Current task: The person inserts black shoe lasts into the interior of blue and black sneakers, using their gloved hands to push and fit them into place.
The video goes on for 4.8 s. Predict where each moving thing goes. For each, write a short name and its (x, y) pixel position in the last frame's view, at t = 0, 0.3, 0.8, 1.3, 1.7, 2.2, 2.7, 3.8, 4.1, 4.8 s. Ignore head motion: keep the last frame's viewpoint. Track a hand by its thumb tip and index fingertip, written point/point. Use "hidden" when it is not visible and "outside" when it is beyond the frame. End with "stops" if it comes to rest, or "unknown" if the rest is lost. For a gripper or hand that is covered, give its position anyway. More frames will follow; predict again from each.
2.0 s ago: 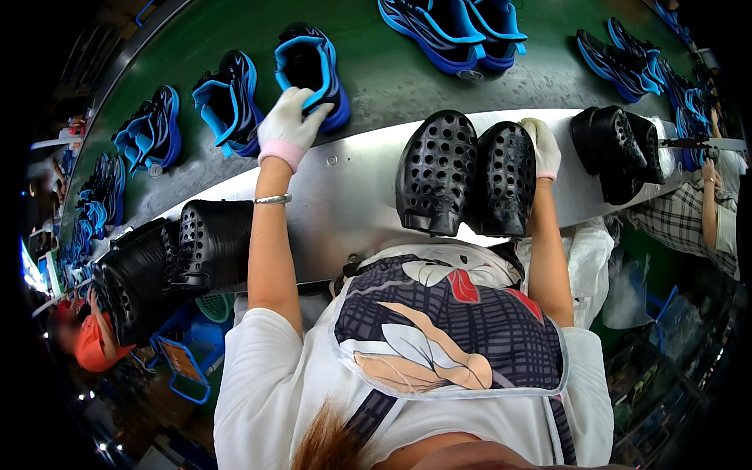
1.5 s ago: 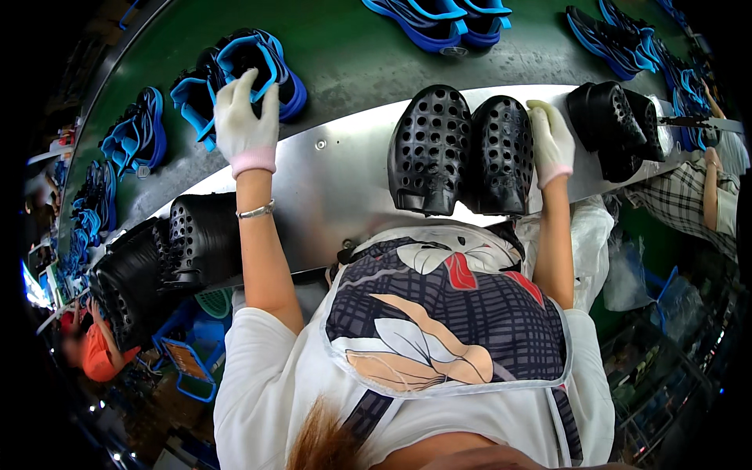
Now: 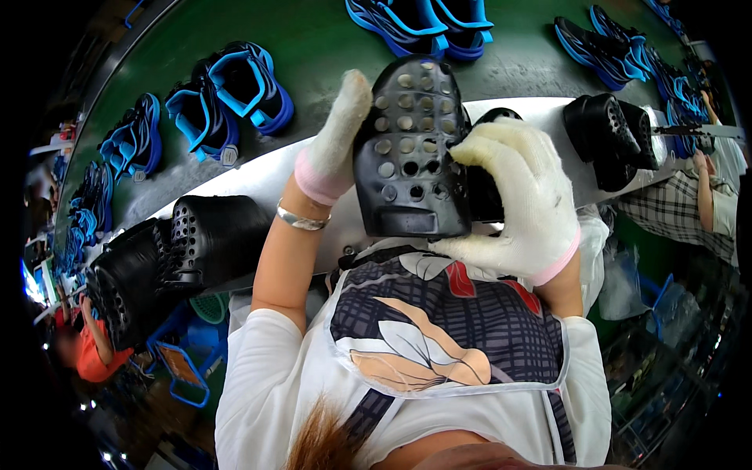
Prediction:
blue and black sneaker: (397, 23) (397, 23) (397, 23) (364, 10) (363, 24) (356, 32) (355, 32) (355, 59) (358, 60) (333, 55)
black perforated shoe last: (411, 147) (412, 128) (426, 88) (445, 51) (401, 33) hidden hidden hidden hidden hidden
left hand: (363, 73)/(427, 74) (380, 68)/(419, 60) (391, 22)/(400, 24) (420, 59)/(409, 42) (408, 75)/(404, 58) (413, 84)/(398, 83) (410, 83)/(394, 84) (360, 44)/(336, 28) (363, 44)/(333, 35) (347, 80)/(332, 72)
right hand: (450, 226)/(468, 152) (439, 208)/(457, 118) (439, 131)/(466, 96) (453, 54)/(475, 48) (402, 28)/(430, 19) (375, 45)/(385, 45) (363, 40)/(378, 39) (529, 145)/(527, 141) stops

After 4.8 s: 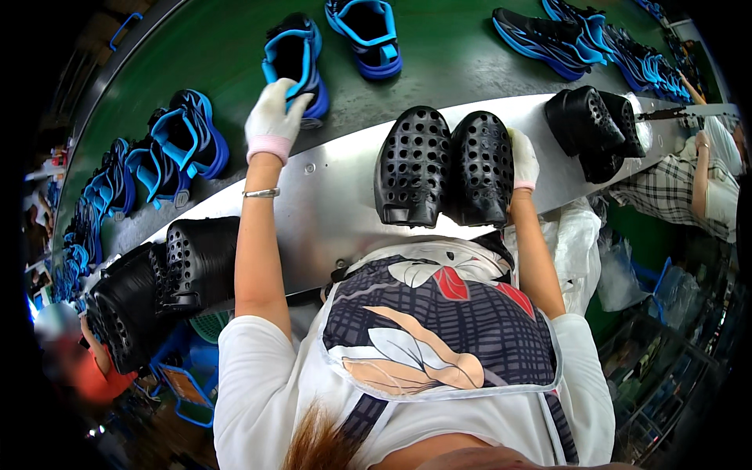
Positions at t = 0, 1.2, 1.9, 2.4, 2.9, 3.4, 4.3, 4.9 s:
blue and black sneaker: (295, 68) (250, 85) stops
blue and black sneaker: (365, 33) (348, 68) (316, 48) (316, 48) (316, 48) (313, 72) (364, 56) (356, 56)
black perforated shoe last: (482, 167) (487, 167) (369, 131) (356, 111) (341, 95) (364, 89) hidden hidden
left hand: (308, 95)/(294, 88) (375, 97)/(354, 91) (319, 91)/(395, 72) (341, 102)/(343, 79) (309, 90)/(329, 78) (314, 63)/(302, 35) (362, 61)/(358, 60) (398, 108)/(379, 117)
right hand: (504, 137)/(502, 133) (486, 224)/(504, 175) (412, 219)/(400, 121) (392, 175)/(416, 123) (362, 125)/(394, 109) (381, 90)/(411, 87) (368, 60)/(378, 58) (359, 63)/(371, 63)

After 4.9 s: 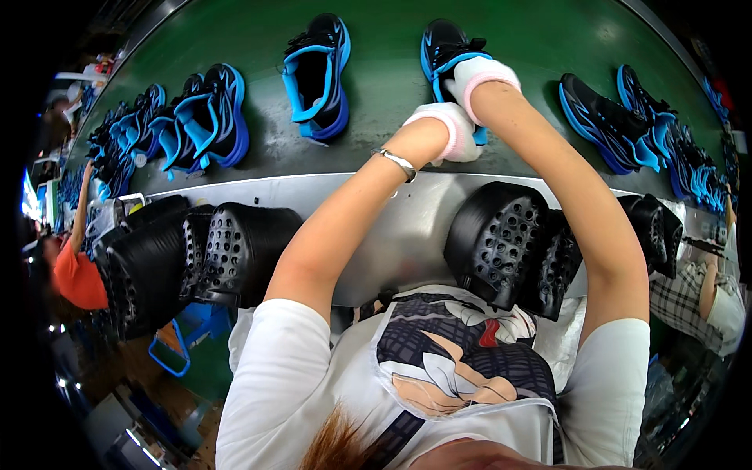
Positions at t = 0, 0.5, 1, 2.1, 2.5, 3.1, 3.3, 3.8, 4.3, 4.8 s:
blue and black sneaker: (454, 82) (452, 86) (442, 91) (331, 75) stops
blue and black sneaker: (605, 125) (605, 125) (605, 125) (615, 138) (572, 102) (552, 90) (522, 75) (465, 87) (463, 86) (471, 78)
left hand: (479, 149)/(454, 148) (470, 147)/(446, 145) (460, 143)/(428, 144) (643, 177)/(641, 152) (633, 146)/(639, 125) (610, 149)/(604, 123) (575, 133)/(571, 108) (488, 145)/(518, 118) (531, 151)/(531, 112) (552, 137)/(536, 123)
right hand: (447, 84)/(457, 86) (458, 85)/(467, 86) (608, 242)/(600, 238) (565, 256)/(563, 256) (556, 259)/(557, 257) (562, 253)/(558, 251) (564, 250)/(561, 246) (574, 242)/(574, 237) (580, 243)/(582, 236) (576, 249)/(576, 244)

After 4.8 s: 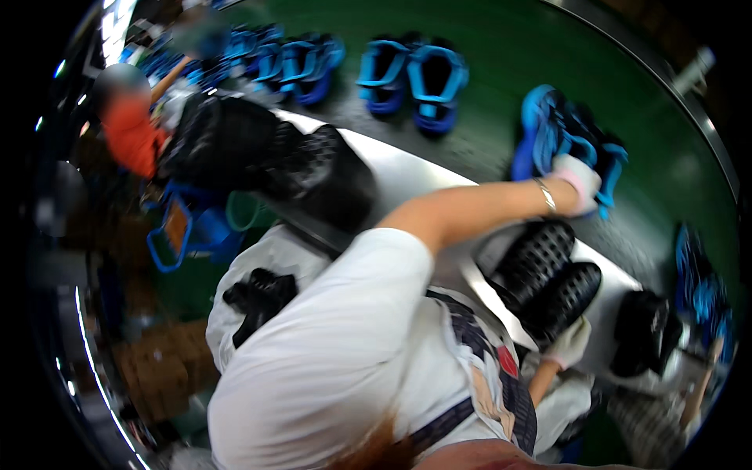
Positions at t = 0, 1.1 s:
left hand: (591, 203)/(582, 190) (542, 185)/(542, 157)
right hand: (579, 319)/(580, 316) (538, 303)/(562, 283)

